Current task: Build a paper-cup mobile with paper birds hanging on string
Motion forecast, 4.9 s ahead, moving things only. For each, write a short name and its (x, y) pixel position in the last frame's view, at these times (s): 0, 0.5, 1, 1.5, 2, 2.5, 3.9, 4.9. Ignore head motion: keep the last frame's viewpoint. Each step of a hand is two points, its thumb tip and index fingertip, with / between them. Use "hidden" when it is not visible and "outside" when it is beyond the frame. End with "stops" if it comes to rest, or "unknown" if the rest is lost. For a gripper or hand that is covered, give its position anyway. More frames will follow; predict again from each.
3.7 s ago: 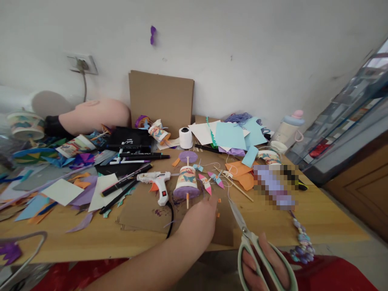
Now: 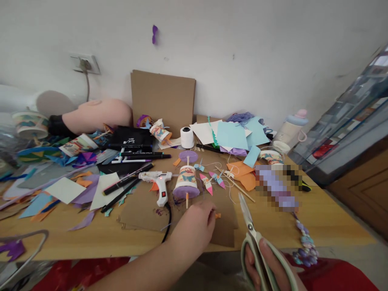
pale green scissors: (252, 233) (232, 164) (203, 154) stops
paper cup on a stick with purple discs: (187, 181) (187, 181) (187, 181) (186, 178) (186, 170) (193, 183) (175, 173) (160, 179)
left hand: (214, 214)/(220, 219) (175, 165)/(177, 167) (177, 167)/(178, 165) (191, 190)/(191, 167) (185, 186)/(186, 159) (186, 206)/(179, 157) (171, 156)/(172, 158) (163, 157)/(168, 149)
right hand: (256, 236)/(247, 264) (236, 174)/(238, 174) (205, 156)/(207, 153) (211, 154)/(206, 158) (217, 158)/(212, 159) (194, 186)/(192, 169) (181, 194)/(191, 200) (202, 180)/(200, 184)

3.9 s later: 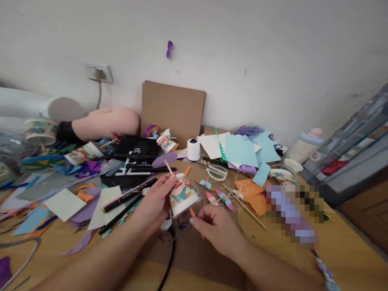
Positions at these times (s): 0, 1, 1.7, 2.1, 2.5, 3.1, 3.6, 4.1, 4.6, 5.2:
paper cup on a stick with purple discs: (182, 195) (169, 210) (186, 210) (158, 186) (168, 201) (187, 230) (185, 225) (189, 236) (182, 235) (178, 234)
pink and blue paper bird on string: (225, 199) (225, 199) (225, 199) (225, 199) (225, 199) (226, 192) (234, 189) (244, 191) (238, 206) (237, 228)
left hand: (179, 174)/(180, 175) (175, 185)/(178, 171) (197, 193)/(191, 182) (149, 165)/(148, 162) unknown
right hand: (188, 219)/(198, 227) (213, 209)/(209, 210) (229, 178)/(228, 177) (231, 182)/(229, 184) (237, 185)/(228, 185) (231, 186)/(229, 190) (238, 176)/(235, 176) (242, 180)/(243, 179) (235, 193)/(234, 190) (240, 191)/(234, 194)

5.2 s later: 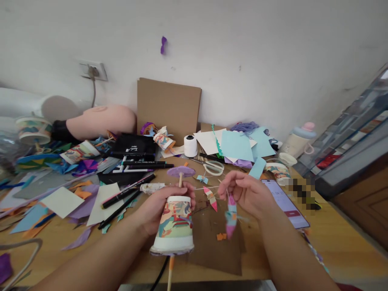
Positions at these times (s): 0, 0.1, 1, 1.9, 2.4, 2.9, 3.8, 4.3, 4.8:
paper cup on a stick with purple discs: (175, 225) (176, 224) (173, 243) (174, 233) (174, 232) (174, 232) (172, 230) (168, 238) (168, 238)
pink and blue paper bird on string: (231, 217) (221, 202) hidden (231, 201) (231, 201) (231, 201) hidden hidden hidden
wooden skewer: hidden hidden hidden (242, 202) (247, 187) (277, 167) (229, 224) (238, 188) (218, 191)
left hand: (190, 193)/(193, 190) (189, 192)/(192, 192) (197, 204)/(208, 206) (194, 200)/(203, 197) (195, 199)/(203, 196) (195, 198)/(205, 192) (188, 190)/(203, 185) (187, 192)/(204, 185) (191, 194)/(206, 192)
right hand: (234, 182)/(229, 185) (231, 178)/(225, 186) (205, 211)/(197, 189) (247, 201)/(249, 205) (259, 189)/(256, 194) (262, 182)/(261, 186) (207, 208)/(203, 209) (222, 189)/(208, 183) (214, 190)/(213, 193)

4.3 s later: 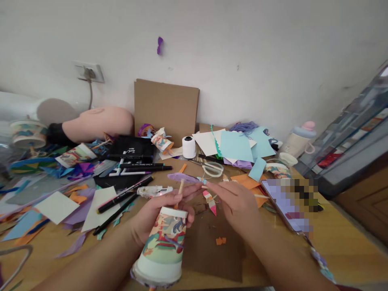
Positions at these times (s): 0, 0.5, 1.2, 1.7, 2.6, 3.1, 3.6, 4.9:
paper cup on a stick with purple discs: (164, 245) (164, 245) (165, 249) (166, 241) (168, 239) (168, 239) (168, 239) (187, 249)
wooden skewer: (238, 190) (217, 194) hidden hidden hidden hidden hidden hidden
left hand: (184, 196)/(202, 187) (188, 198)/(205, 195) (191, 205)/(207, 203) (189, 198)/(203, 195) (190, 196)/(205, 196) (190, 197)/(204, 196) (190, 197)/(204, 195) (200, 192)/(198, 208)
right hand: (221, 192)/(206, 185) (213, 192)/(212, 195) (210, 202)/(207, 208) (211, 200)/(206, 205) (211, 200)/(204, 198) (212, 200)/(204, 196) (212, 200)/(205, 196) (206, 200)/(201, 202)

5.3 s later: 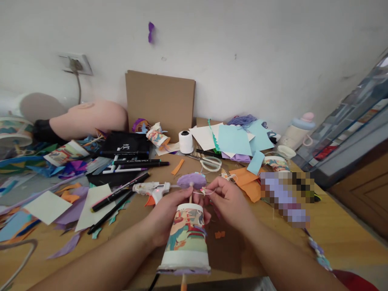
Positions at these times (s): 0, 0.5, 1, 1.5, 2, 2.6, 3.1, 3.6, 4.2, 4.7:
paper cup on a stick with purple discs: (187, 238) (188, 240) (204, 239) (209, 251) (204, 243) (193, 243) (180, 239) (170, 233) (193, 238) (203, 246)
wooden skewer: hidden hidden hidden hidden hidden (246, 162) (217, 160) (211, 157) stops
left hand: (199, 187)/(196, 204) (199, 189)/(195, 205) (201, 201)/(201, 192) (197, 194)/(195, 196) (191, 192)/(187, 200) (182, 189)/(180, 194) (180, 182)/(175, 186) (174, 178)/(170, 180) (182, 184)/(180, 189) (187, 190)/(185, 197)
right hand: (204, 192)/(207, 194) (204, 188)/(207, 189) (210, 182)/(207, 178) (200, 193)/(196, 193) (206, 187)/(210, 199) (249, 164)/(239, 167) (231, 161)/(229, 162) (203, 217)/(203, 215) (204, 181)/(202, 185) (199, 193)/(202, 193)

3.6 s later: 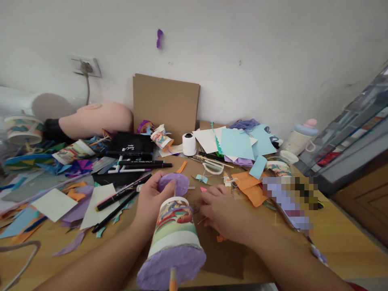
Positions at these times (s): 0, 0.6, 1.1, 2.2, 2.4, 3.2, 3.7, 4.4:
paper cup on a stick with purple discs: (174, 234) (196, 241) (206, 249) (208, 250) (207, 250) (208, 250) (208, 250) (208, 254)
left hand: (179, 180)/(175, 182) (185, 186)/(184, 191) (191, 192)/(189, 199) (191, 193)/(190, 199) (192, 193)/(190, 199) (192, 193)/(191, 199) (192, 192)/(191, 198) (193, 194)/(198, 194)
right hand: (205, 220)/(205, 218) (207, 184)/(206, 188) (203, 196)/(205, 195) stops

